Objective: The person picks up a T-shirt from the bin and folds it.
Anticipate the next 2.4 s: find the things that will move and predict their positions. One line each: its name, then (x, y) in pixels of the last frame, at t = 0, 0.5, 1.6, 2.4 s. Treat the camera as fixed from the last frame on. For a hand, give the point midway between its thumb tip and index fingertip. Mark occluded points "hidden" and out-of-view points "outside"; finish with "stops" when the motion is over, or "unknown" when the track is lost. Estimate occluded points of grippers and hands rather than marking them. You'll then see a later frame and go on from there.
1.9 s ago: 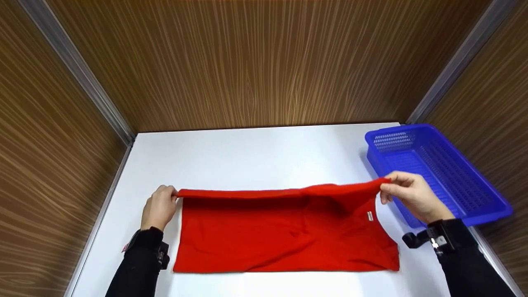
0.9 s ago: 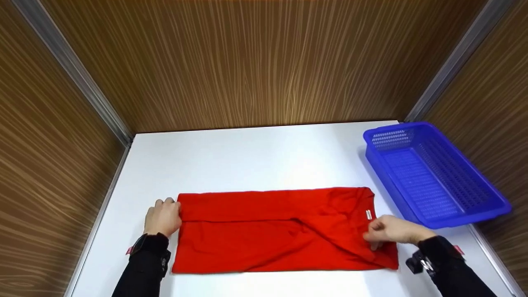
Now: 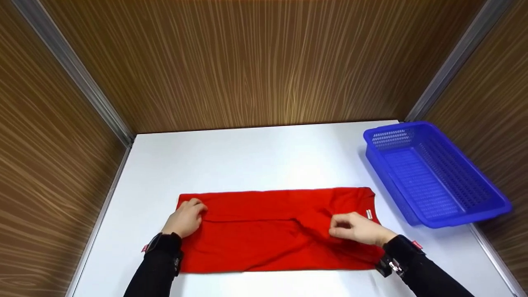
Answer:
red T-shirt: (280, 230) (280, 231) (256, 218) (275, 201)
left hand: (208, 211) (208, 211) (229, 227) (260, 233)
right hand: (336, 229) (336, 232) (273, 212) (282, 195)

